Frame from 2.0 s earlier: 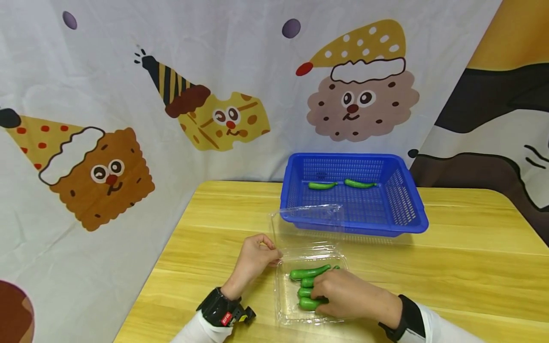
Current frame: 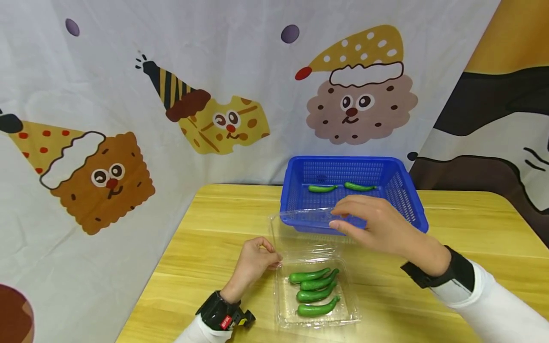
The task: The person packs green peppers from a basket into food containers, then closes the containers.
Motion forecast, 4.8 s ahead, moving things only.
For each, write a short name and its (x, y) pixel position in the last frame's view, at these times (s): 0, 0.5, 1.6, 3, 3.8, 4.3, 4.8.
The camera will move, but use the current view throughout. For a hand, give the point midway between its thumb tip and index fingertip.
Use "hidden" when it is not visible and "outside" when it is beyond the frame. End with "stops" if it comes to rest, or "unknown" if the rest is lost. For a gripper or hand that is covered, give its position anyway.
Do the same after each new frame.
green pepper: (359, 188) (359, 188) (359, 188) (349, 180) (354, 177) (354, 189) (345, 217)
right hand: (335, 224) (341, 178) (341, 172) (352, 186) (354, 182) (354, 196) (342, 223)

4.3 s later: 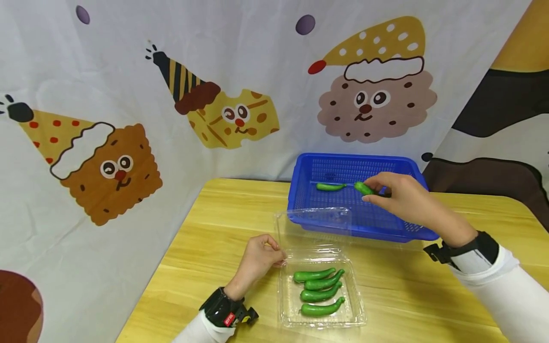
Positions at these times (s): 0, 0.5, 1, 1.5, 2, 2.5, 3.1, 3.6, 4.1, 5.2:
green pepper: (368, 191) (358, 219) (334, 255) (321, 284) stops
right hand: (365, 196) (353, 224) (330, 261) (317, 288) (316, 297) (317, 297) (320, 279) (329, 248) (342, 214) (330, 180)

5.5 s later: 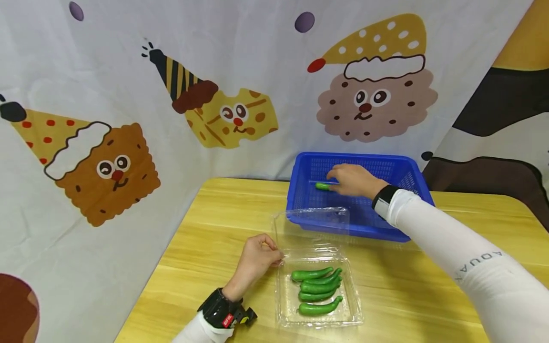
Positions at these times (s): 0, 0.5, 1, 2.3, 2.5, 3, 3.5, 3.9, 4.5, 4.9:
green pepper: (326, 187) (326, 187) (329, 193) (336, 180) (335, 181) (336, 192) (334, 221) (329, 251) (316, 295) (314, 307)
right hand: (330, 185) (326, 189) (334, 196) (338, 185) (337, 186) (337, 197) (336, 222) (329, 250) (318, 292) (315, 304)

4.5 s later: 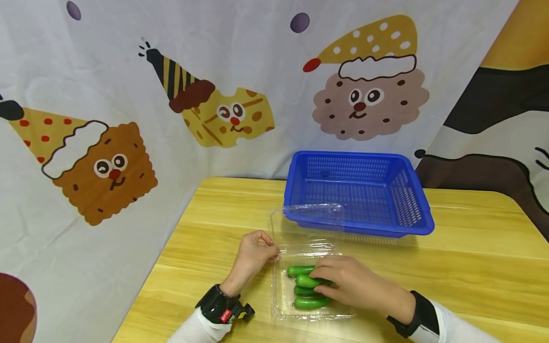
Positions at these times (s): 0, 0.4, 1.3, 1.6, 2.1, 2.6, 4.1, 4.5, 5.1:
clear plastic clamshell container: (311, 263) (310, 263) (311, 263) (311, 263) (316, 263) (322, 264) (338, 268) (341, 273) (343, 279)
green pepper: (312, 283) (310, 294) (312, 299) (347, 294) stops
left hand: (276, 250) (276, 250) (277, 250) (278, 250) (283, 249) (290, 248) (304, 248) stops
right hand: (314, 287) (312, 299) (313, 300) (316, 296) (324, 285) (346, 250) (384, 227) (389, 242) (395, 276)

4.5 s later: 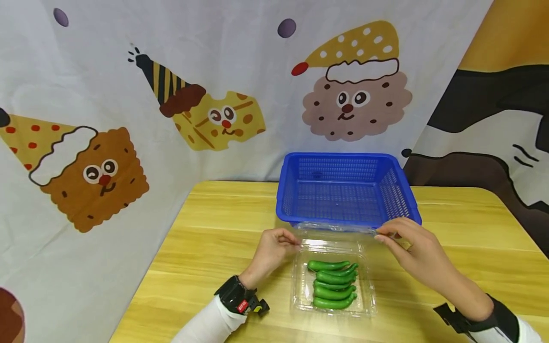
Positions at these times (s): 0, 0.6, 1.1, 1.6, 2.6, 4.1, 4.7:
left hand: (299, 248) (300, 248) (301, 249) (298, 270) (304, 287) stops
right hand: (378, 238) (384, 271) (385, 296) (386, 309) (389, 286) (384, 307) (385, 308)

